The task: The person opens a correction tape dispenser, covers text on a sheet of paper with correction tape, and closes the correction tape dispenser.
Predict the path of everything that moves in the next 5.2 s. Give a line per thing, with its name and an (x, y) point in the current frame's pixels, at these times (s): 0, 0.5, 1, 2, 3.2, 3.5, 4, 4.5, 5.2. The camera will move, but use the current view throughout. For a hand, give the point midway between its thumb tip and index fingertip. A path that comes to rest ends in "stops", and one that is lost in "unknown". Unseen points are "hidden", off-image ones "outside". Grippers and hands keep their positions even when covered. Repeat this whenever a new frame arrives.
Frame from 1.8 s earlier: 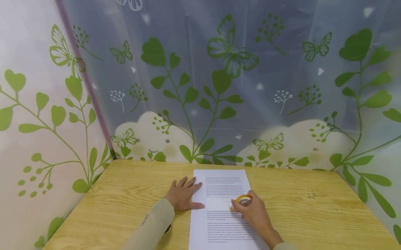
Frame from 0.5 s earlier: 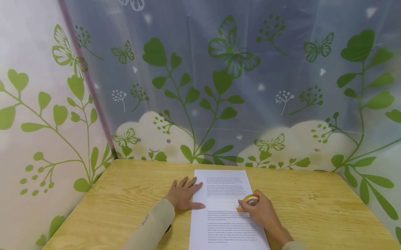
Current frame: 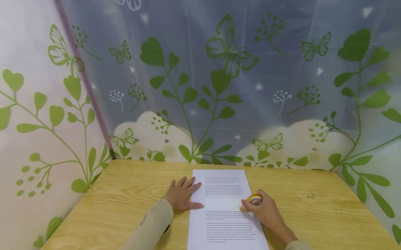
yellow correction tape dispenser: (254, 200) (258, 200) (260, 200) (260, 199) (262, 200) (260, 200) (261, 200) (262, 199) (250, 195)
right hand: (245, 196) (248, 196) (251, 196) (251, 195) (253, 194) (251, 195) (252, 196) (254, 195) (244, 185)

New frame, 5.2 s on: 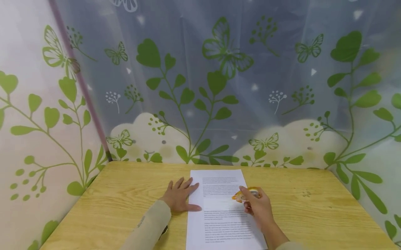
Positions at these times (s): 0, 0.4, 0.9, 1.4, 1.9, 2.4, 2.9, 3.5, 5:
yellow correction tape dispenser: (247, 194) (220, 199) (217, 201) (216, 202) (217, 202) (217, 202) (216, 202) (218, 202) (226, 202)
right hand: (242, 184) (214, 190) (210, 194) (210, 194) (211, 195) (211, 194) (210, 197) (212, 197) (220, 197)

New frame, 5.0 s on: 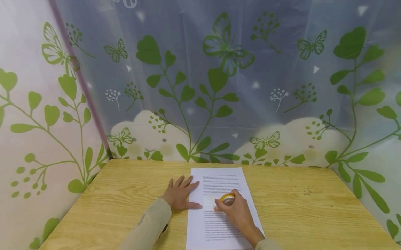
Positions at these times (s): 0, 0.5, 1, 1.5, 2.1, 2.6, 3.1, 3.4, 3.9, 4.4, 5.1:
yellow correction tape dispenser: (227, 200) (230, 200) (234, 199) (238, 200) (243, 200) (245, 199) (247, 200) (249, 200) (251, 199) (255, 199) (259, 199)
right hand: (220, 195) (223, 196) (227, 196) (231, 196) (235, 196) (236, 196) (239, 195) (240, 195) (243, 195) (247, 196) (250, 196)

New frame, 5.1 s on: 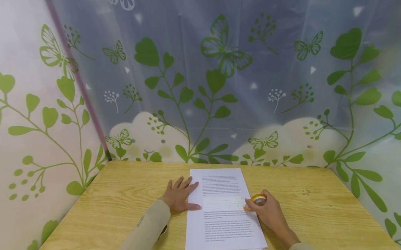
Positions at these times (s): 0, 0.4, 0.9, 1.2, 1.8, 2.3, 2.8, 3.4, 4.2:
yellow correction tape dispenser: (258, 199) (261, 199) (259, 200) (257, 199) (262, 199) (249, 198) (220, 202) (217, 203) (216, 202)
right hand: (249, 197) (252, 193) (249, 194) (248, 195) (254, 189) (242, 189) (212, 196) stops

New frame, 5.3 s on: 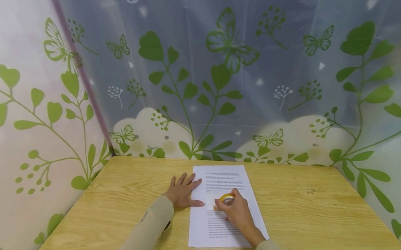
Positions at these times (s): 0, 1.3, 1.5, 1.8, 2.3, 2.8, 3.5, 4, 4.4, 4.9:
yellow correction tape dispenser: (226, 200) (233, 200) (234, 200) (236, 200) (239, 200) (242, 199) (246, 198) (251, 198) (253, 198) (256, 198)
right hand: (220, 195) (227, 196) (227, 196) (228, 196) (231, 197) (235, 196) (239, 195) (242, 195) (244, 195) (248, 195)

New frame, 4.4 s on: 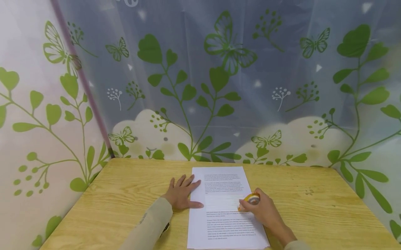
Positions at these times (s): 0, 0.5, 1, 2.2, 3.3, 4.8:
yellow correction tape dispenser: (252, 199) (255, 199) (257, 199) (257, 199) (260, 200) (220, 201)
right hand: (243, 196) (247, 196) (249, 196) (248, 196) (251, 196) (213, 195)

